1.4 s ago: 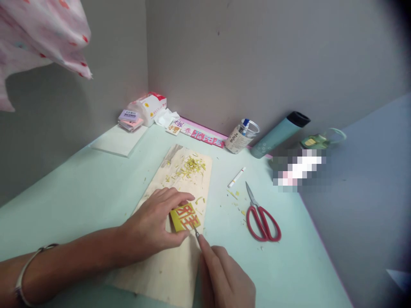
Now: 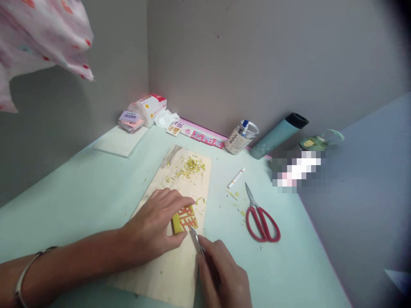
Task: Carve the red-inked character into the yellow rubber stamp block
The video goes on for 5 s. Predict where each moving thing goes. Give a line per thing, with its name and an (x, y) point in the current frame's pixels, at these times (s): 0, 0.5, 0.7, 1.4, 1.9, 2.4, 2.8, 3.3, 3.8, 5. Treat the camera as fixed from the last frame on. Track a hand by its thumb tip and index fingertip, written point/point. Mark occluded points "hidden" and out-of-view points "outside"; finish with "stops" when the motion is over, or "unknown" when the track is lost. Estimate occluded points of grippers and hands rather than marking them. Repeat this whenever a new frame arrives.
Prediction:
silver craft knife: (200, 246) (200, 247) (201, 245) (213, 248) (210, 248) (212, 249) (203, 230) (209, 236) stops
left hand: (181, 225)/(194, 207) (184, 227)/(192, 215) stops
right hand: (202, 258)/(195, 240) (202, 255)/(195, 241) (202, 254)/(196, 241) (214, 252)/(208, 231) (212, 254)/(202, 237) (216, 253)/(203, 237) (219, 243)/(202, 233) (201, 227)/(207, 241) (195, 223)/(207, 239) (196, 227)/(209, 237)

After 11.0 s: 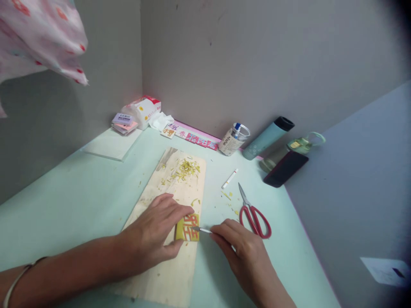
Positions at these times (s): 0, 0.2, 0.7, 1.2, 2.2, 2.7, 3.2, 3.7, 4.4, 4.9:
silver craft knife: (208, 231) (210, 231) (209, 232) (206, 232) (213, 222) (204, 239) (206, 238) (221, 227) (210, 226) (210, 225)
left hand: (177, 233)/(195, 216) (177, 232)/(195, 216) (177, 233)/(194, 216) (175, 229)/(191, 212) (175, 229)/(191, 213) (176, 226)/(193, 213) (176, 227)/(192, 213) (174, 229)/(192, 217) (169, 234)/(195, 229) (172, 235)/(194, 224)
right hand: (215, 232)/(211, 239) (216, 233)/(212, 239) (215, 232)/(211, 240) (212, 232)/(208, 242) (216, 226)/(210, 223) (211, 247)/(200, 239) (213, 245)/(203, 239) (225, 233)/(217, 223) (215, 233)/(210, 229) (213, 233)/(209, 230)

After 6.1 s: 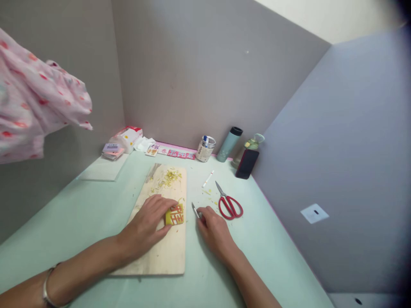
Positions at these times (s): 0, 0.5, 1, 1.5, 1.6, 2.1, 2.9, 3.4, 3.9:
silver craft knife: (197, 214) (193, 219) (185, 223) stops
right hand: (201, 219)/(196, 215) (197, 223)/(189, 216) (194, 228)/(185, 227) (194, 228)/(186, 226) (195, 228)/(186, 225) (196, 229)/(187, 225) (193, 226)/(184, 230) (194, 227)/(185, 223) (195, 227)/(186, 225)

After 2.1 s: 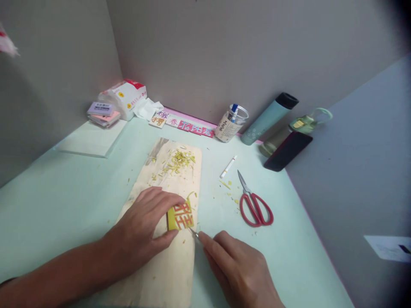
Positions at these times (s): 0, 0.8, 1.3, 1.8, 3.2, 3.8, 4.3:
silver craft knife: (197, 237) (195, 236) (195, 235) (194, 236) (192, 228) hidden hidden
right hand: (213, 251)/(198, 237) (207, 246)/(193, 245) (209, 247)/(196, 235) (210, 249)/(197, 238) (190, 229)/(195, 244) (185, 227)/(202, 240) (185, 231)/(204, 242)

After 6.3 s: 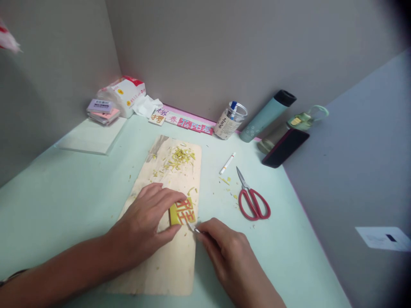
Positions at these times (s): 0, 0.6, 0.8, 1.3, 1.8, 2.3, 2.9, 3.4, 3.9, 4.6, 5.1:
yellow rubber stamp block: (182, 211) (182, 212) (182, 212) (182, 212) (182, 212) (182, 212) (182, 211) (182, 212) (177, 209) (174, 206) (174, 206)
silver craft knife: (196, 229) (220, 245) (224, 255) (244, 246) (227, 258) (226, 266) (219, 267) (227, 269) (217, 252) (193, 231) (193, 228)
left hand: (176, 216)/(186, 201) (176, 217)/(185, 202) (177, 217)/(185, 202) (175, 217)/(186, 202) (174, 216)/(186, 201) (174, 216)/(186, 202) (175, 216)/(187, 202) (173, 217)/(185, 202) (168, 213)/(182, 198) stops
right hand: (202, 234)/(195, 241) (215, 233)/(200, 224) (217, 231)/(210, 223) (213, 232)/(202, 231) (201, 233)/(196, 237) (199, 238)/(193, 243) (202, 242)/(194, 254) (204, 241)/(201, 254) (207, 233)/(193, 225) (197, 237)/(185, 236) (199, 235)/(186, 236)

